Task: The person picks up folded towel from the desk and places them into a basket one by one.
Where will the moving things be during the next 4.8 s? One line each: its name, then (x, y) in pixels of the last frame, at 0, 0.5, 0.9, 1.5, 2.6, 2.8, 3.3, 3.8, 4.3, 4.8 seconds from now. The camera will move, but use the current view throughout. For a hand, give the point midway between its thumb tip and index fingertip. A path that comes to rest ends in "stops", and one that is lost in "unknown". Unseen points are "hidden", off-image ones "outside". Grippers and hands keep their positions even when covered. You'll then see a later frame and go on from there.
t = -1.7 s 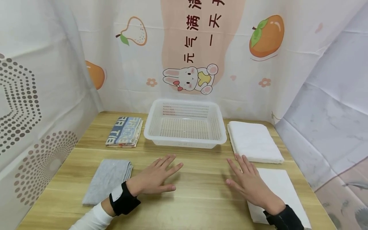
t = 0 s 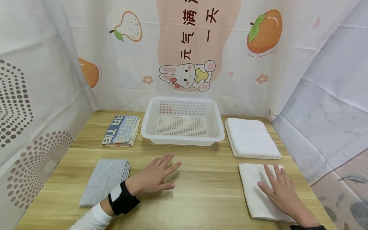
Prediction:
right hand: (267, 175) (278, 181) (282, 184) (282, 188) (282, 189) (281, 189) (280, 190) (279, 190) stops

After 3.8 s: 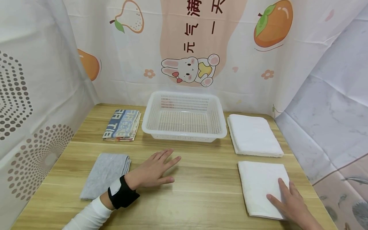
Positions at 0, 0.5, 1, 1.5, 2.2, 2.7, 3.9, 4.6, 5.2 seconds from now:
folded white towel: (269, 190) (268, 190) (267, 190) (264, 190) (258, 189) (257, 189) hidden (250, 188) (248, 188)
right hand: (280, 188) (279, 188) (278, 188) (275, 187) (270, 187) (268, 186) unknown

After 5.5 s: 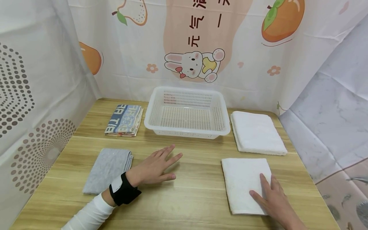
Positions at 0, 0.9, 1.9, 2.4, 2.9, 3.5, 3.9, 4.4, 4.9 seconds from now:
folded white towel: (249, 186) (246, 186) (241, 185) (239, 184) (236, 184) (234, 182) (231, 181) stops
right hand: (261, 184) (257, 185) (254, 184) (251, 183) (248, 181) (245, 181) (242, 179) stops

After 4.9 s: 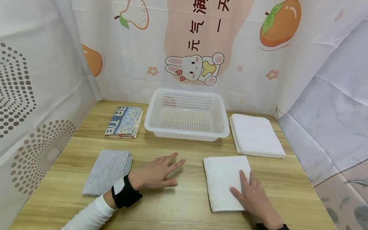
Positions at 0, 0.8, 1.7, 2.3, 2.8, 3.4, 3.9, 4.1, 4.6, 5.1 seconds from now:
folded white towel: (228, 183) (225, 182) (223, 181) (221, 180) (218, 180) (218, 179) (215, 178) (214, 178) stops
right hand: (239, 181) (236, 180) (234, 179) (232, 179) (230, 178) (229, 177) (227, 177) (225, 177) (224, 176) (222, 177)

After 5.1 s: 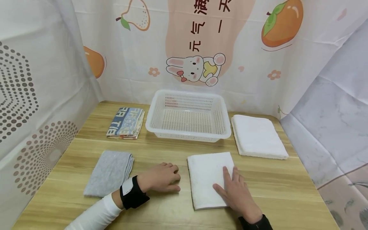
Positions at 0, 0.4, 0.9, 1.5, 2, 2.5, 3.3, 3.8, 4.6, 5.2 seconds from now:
folded white towel: (212, 180) (211, 180) (210, 179) (208, 178) (206, 178) (206, 179) (202, 177) (199, 180) (196, 179) (198, 176)
left hand: (180, 188) (181, 186) (183, 183) (189, 183) (189, 187) (189, 188) (190, 174) (190, 174) (192, 175) (193, 173)
right hand: (224, 178) (223, 178) (221, 177) (220, 177) (218, 176) (221, 176) (225, 173) (213, 176) (205, 179) (208, 180)

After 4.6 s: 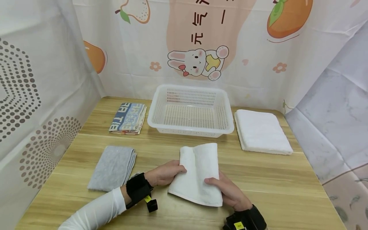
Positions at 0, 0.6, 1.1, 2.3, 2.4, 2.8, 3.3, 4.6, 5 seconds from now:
folded white towel: (198, 174) (200, 171) (200, 169) (200, 149) (199, 146) (199, 135) (197, 120) (194, 109) (194, 112)
left hand: (194, 170) (195, 168) (194, 165) (191, 145) (191, 142) (190, 131) (191, 115) (190, 106) (190, 108)
right hand: (207, 174) (210, 175) (214, 173) (216, 151) (217, 146) (219, 134) (218, 118) (210, 110) (209, 113)

